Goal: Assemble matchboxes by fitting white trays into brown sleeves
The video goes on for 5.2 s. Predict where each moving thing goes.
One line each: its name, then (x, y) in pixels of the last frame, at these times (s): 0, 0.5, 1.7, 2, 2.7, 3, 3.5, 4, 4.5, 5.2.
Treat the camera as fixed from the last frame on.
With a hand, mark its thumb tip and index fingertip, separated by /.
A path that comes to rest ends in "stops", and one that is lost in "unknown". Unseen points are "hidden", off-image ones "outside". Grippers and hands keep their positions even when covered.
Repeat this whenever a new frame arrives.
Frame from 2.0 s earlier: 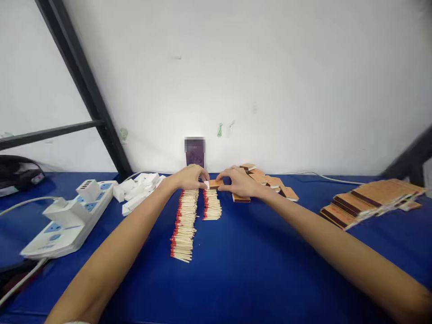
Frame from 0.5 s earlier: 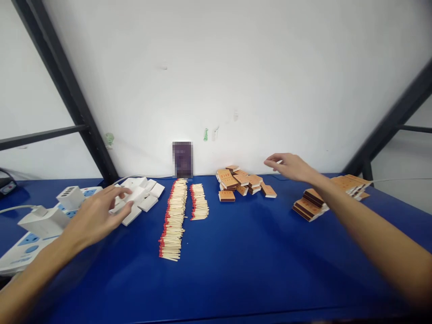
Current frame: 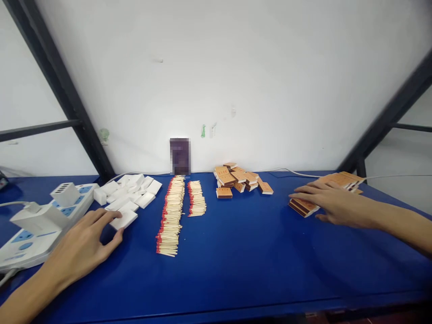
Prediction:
brown matchbox sleeve: (300, 208) (286, 199) (201, 173) (199, 179) (201, 189) (201, 190) (209, 190) (221, 168) (229, 166) (229, 166)
left hand: (122, 228)/(121, 217) (113, 237)/(111, 226) (196, 171)/(202, 172) (194, 176)/(191, 186) (194, 196)/(198, 178) (192, 194)/(196, 184) (190, 197)/(194, 186) (189, 195)/(194, 185) (191, 190)/(193, 179) (122, 203)/(124, 196)
right hand: (317, 211)/(290, 199) (290, 205)/(278, 192) (207, 172)/(203, 168) (205, 176)/(197, 177) (203, 195)/(201, 189) (203, 196)/(201, 188) (212, 194)/(209, 188) (222, 172)/(222, 168) (240, 162)/(245, 159) (310, 206)/(287, 198)

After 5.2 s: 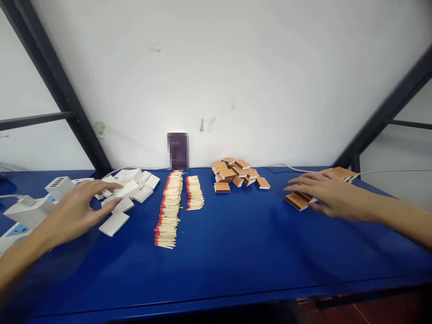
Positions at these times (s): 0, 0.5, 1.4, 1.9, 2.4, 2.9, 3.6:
brown matchbox sleeve: (297, 201) (262, 200) (205, 181) (200, 187) (209, 189) (213, 190) (263, 168)
left hand: (119, 198)/(120, 190) (114, 204)/(122, 195) (199, 185)/(200, 184) (195, 191)/(195, 187) (190, 198)/(194, 187) (192, 198)/(194, 187) (192, 190)/(194, 183)
right hand: (305, 201)/(283, 193) (261, 206)/(250, 198) (211, 182)/(201, 178) (203, 190)/(200, 186) (215, 196)/(205, 188) (223, 197)/(213, 187) (265, 174)/(267, 170)

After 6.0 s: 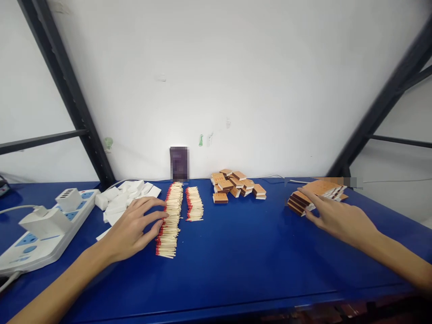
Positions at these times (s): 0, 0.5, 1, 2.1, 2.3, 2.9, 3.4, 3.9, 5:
brown matchbox sleeve: (296, 207) (296, 206) (233, 207) (204, 199) (204, 205) (203, 218) (243, 202) (253, 205) (248, 200)
white matchbox tray: hidden hidden (224, 207) hidden hidden (192, 220) (197, 218) (197, 213) hidden
left hand: (158, 224)/(169, 219) (161, 211)/(169, 210) (188, 202)/(196, 187) (200, 193)/(195, 209) (202, 198)/(200, 211) (192, 225)/(201, 212) (191, 223)/(200, 213) (193, 220)/(200, 209) (160, 236)/(167, 230)
right hand: (308, 208)/(300, 191) (306, 206)/(296, 198) (235, 206)/(228, 202) (214, 192)/(215, 199) (209, 200)/(212, 202) (210, 225)/(204, 212) (247, 208)/(247, 198) (257, 208)/(257, 201) (291, 211)/(279, 203)

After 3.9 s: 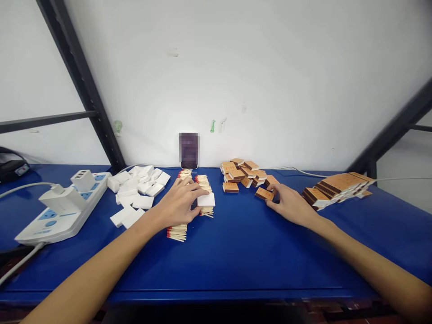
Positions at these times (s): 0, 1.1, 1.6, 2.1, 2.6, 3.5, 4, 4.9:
white matchbox tray: (206, 200) hidden (137, 218) (137, 218) hidden hidden hidden hidden
brown matchbox sleeve: (310, 197) hidden (290, 198) (231, 211) (222, 193) (210, 206) (223, 210) (251, 196)
white matchbox tray: hidden hidden hidden (241, 209) (225, 209) (199, 208) (206, 210) (182, 195)
left hand: (201, 206)/(208, 196) (169, 220)/(175, 214) (205, 223)/(208, 217) (209, 223)/(218, 209) (222, 192)/(225, 195) (199, 215)/(208, 204) (200, 215)/(209, 204) (174, 205)/(177, 193)
right hand: (267, 198)/(267, 191) (304, 203)/(291, 195) (285, 203)/(277, 191) (241, 201)/(237, 203) (228, 192)/(217, 191) (216, 216)/(214, 202) (231, 216)/(223, 208) (284, 200)/(276, 190)

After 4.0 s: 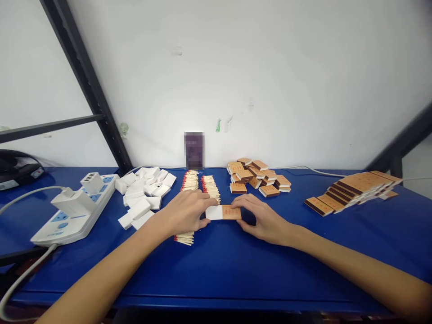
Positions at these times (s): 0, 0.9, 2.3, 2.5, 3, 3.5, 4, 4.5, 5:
brown matchbox sleeve: (232, 212) (260, 197) stops
white matchbox tray: (214, 212) (189, 198) hidden hidden hidden hidden hidden hidden hidden
brown matchbox sleeve: (319, 206) hidden (223, 195) (220, 197) (202, 204) (190, 216) (228, 205) (281, 177) (284, 182)
white matchbox tray: hidden hidden hidden (207, 195) (193, 203) (180, 216) (184, 215) (183, 211) hidden
left hand: (207, 218)/(217, 206) (180, 208)/(184, 196) (213, 200)/(219, 189) (211, 201)/(216, 193) (199, 201)/(189, 204) (179, 223)/(173, 218) (178, 223)/(172, 218) (176, 218)/(172, 213) (154, 194)/(149, 191)
right hand: (240, 220)/(231, 210) (297, 203)/(287, 191) (230, 199)/(215, 187) (226, 201)/(214, 190) (211, 200)/(204, 204) (200, 225)/(197, 216) (238, 210)/(235, 202) (285, 178)/(290, 177) (300, 185)/(297, 176)

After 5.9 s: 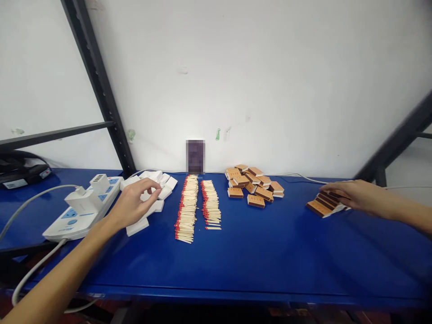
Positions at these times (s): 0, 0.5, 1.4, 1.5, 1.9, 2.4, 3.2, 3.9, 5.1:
brown matchbox sleeve: (335, 189) (342, 187) (223, 190) (222, 191) (222, 198) (224, 190) (217, 196) (217, 196) (270, 176)
white matchbox tray: hidden hidden hidden hidden hidden hidden (222, 202) (208, 196) (199, 175)
left hand: (159, 191)/(160, 192) (186, 196)/(195, 195) (225, 203)/(217, 197) (224, 203)/(216, 199) (219, 192)/(207, 208) (222, 194)/(219, 186) (216, 209)/(227, 188) (214, 204)/(215, 192) (195, 181)/(197, 174)
right hand: (336, 186)/(326, 187) (333, 198)/(325, 197) (231, 191)/(235, 189) (231, 192)/(233, 188) (225, 191)/(222, 199) (226, 187)/(228, 185) (225, 203)/(209, 190) (224, 201)/(217, 194) (273, 177)/(275, 175)

